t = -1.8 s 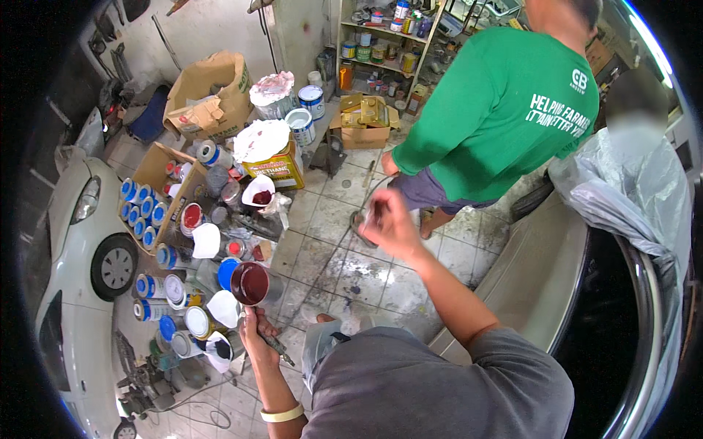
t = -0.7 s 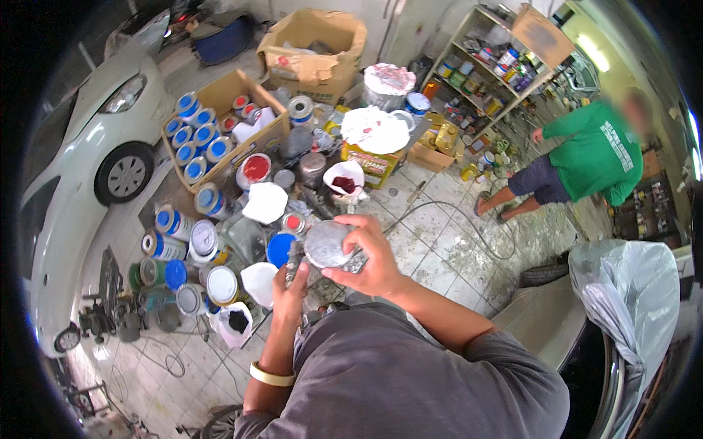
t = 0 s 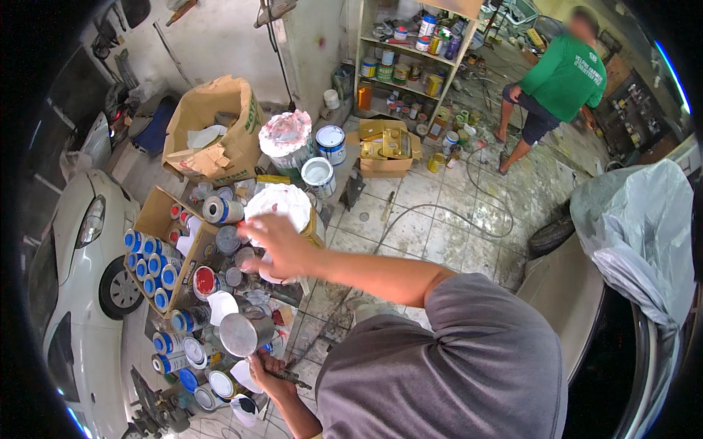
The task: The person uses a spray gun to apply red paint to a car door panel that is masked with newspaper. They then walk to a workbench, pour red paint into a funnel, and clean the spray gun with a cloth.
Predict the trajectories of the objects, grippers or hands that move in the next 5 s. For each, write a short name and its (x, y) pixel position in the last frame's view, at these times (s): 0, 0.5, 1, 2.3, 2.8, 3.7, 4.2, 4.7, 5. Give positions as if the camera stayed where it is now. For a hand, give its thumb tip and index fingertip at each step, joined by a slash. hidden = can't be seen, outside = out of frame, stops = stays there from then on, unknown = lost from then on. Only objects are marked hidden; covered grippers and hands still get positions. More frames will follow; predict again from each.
metal spray gun with paint cup: (255, 342) (253, 345) (282, 389) (268, 363) (271, 368) (236, 344) (289, 311) (287, 301) (285, 293)
round metal cup lid: (238, 334) (240, 336) hidden hidden hidden hidden (294, 280) (278, 275) (277, 274)
white wiping cloth: (279, 204) (240, 202) (262, 370) (255, 361) (264, 364) (202, 322) (271, 253) (329, 242) (311, 262)
left hand: (246, 356)/(261, 354) (247, 357)/(264, 355) (266, 374)/(260, 365) (285, 372)/(268, 361) (285, 367)/(269, 359) (235, 340)/(247, 339) (280, 319)/(291, 318) (272, 309)/(296, 319) (278, 311)/(297, 317)
right hand: (252, 275)/(244, 238) (250, 228)/(248, 219) (302, 370)/(263, 366) (279, 383)/(254, 376) (263, 368)/(236, 360) (221, 349)/(177, 314) (283, 248)/(265, 242) (359, 210)/(315, 214) (314, 258)/(297, 262)

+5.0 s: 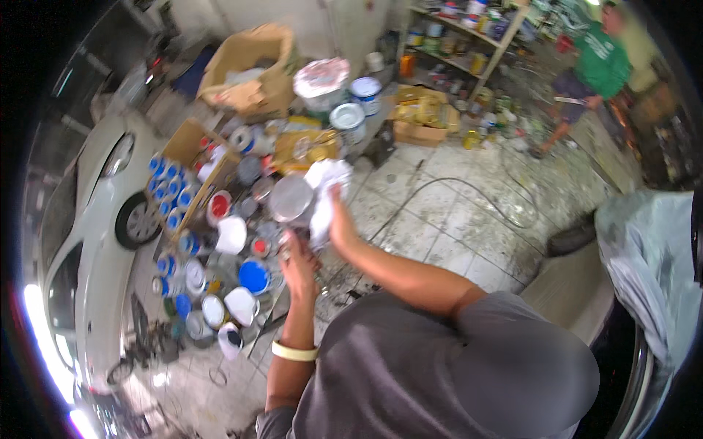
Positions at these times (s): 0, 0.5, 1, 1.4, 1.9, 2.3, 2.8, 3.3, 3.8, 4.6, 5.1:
metal spray gun with paint cup: (293, 217) (282, 242) (293, 279) (266, 301) (255, 277) (271, 252) (282, 199) (280, 199) (287, 198) (274, 197) (275, 195)
round metal cup lid: (290, 198) (284, 223) hidden hidden hidden hidden hidden hidden hidden hidden hidden
white wiping cloth: (326, 195) (328, 214) (291, 281) (260, 299) (247, 255) (267, 224) (293, 172) (293, 179) (293, 168) (287, 156) (310, 148)
left hand: (283, 233)/(300, 244) (278, 252)/(285, 252) (307, 295)/(299, 285) (284, 298)/(277, 294) (272, 285)/(260, 277) (280, 262)/(272, 256) (286, 212)/(280, 201) (287, 212)/(282, 199) (288, 214)/(284, 199) (273, 220)/(270, 209) (266, 224)/(267, 215)
right hand: (329, 188)/(313, 194) (314, 225)/(301, 202) (307, 295)/(282, 285) (274, 306)/(255, 296) (263, 272)/(239, 259) (279, 242)/(262, 224) (296, 188)/(285, 171) (300, 195)/(285, 178) (292, 183)/(287, 165) (282, 170)/(280, 149) (293, 149)/(292, 141)

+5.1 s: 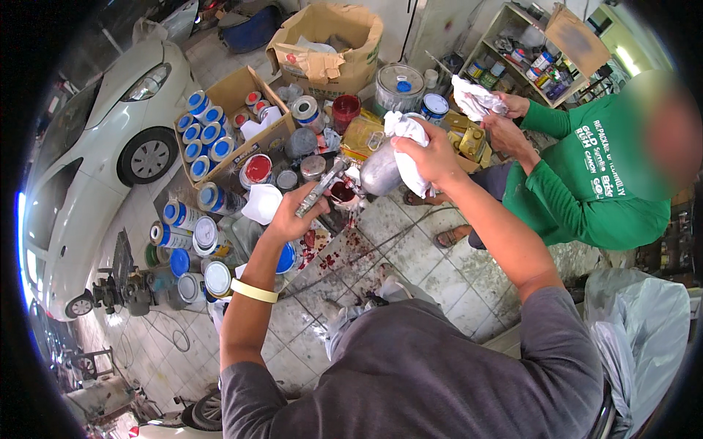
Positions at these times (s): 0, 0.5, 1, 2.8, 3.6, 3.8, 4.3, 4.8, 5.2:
metal spray gun with paint cup: (349, 178) (347, 166) (350, 183) (335, 173) (359, 193) (364, 206) (330, 166) (329, 172) (319, 169)
white wiping cloth: (409, 147) (420, 122) (430, 116) (379, 160) (392, 142) (395, 144) (361, 130) (358, 119) (339, 124)
left hand: (324, 204)/(325, 194) (316, 201)/(320, 185) (305, 217)/(313, 201) (331, 153)/(333, 121) (327, 211)/(350, 170) (320, 242)/(357, 195) (345, 196)/(329, 150) (333, 223)/(317, 157) (333, 187)/(322, 174)
right hand: (393, 141)/(390, 132) (405, 118)/(401, 106) (422, 115)/(411, 112) (388, 199)/(360, 160) (385, 169)/(370, 135) (385, 175)/(367, 140) (372, 156)/(352, 129) (365, 148)/(344, 119) (350, 148)/(330, 125)

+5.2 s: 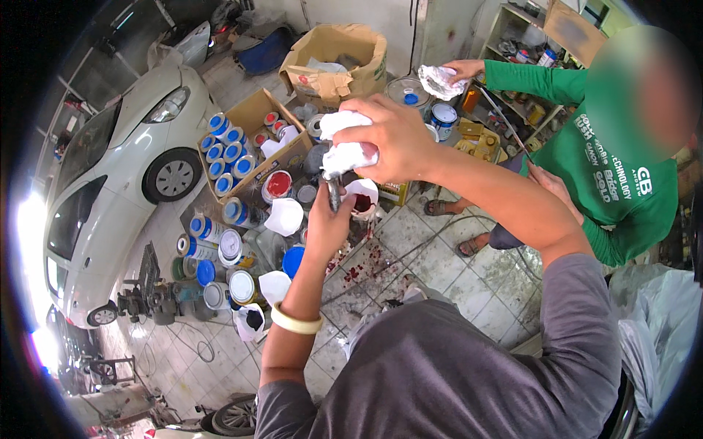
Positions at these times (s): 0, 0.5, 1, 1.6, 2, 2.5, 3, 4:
metal spray gun with paint cup: (334, 184) (326, 191) (336, 187) (342, 172) (354, 169) (348, 183) (349, 204) (327, 261)
round metal cup lid: hidden hidden hidden (342, 122) (361, 117) (347, 126) (349, 142) (341, 215)
white wiping cloth: (348, 143) (338, 148) (348, 141) (394, 120) (372, 187) (370, 202) (372, 214) (413, 264)
left hand: (349, 201)/(339, 190) (342, 213)/(339, 207) (351, 222)/(348, 211) (356, 220)/(348, 207) (362, 220)/(357, 209) (361, 236)/(355, 225) (362, 250)/(356, 239) (329, 313)/(324, 297)
right hand: (360, 164)/(340, 144) (349, 170)/(329, 150) (356, 164)/(338, 144) (393, 118)/(396, 88) (358, 193)/(363, 164) (359, 197)/(358, 173) (359, 211)/(360, 182) (445, 253)/(419, 241)

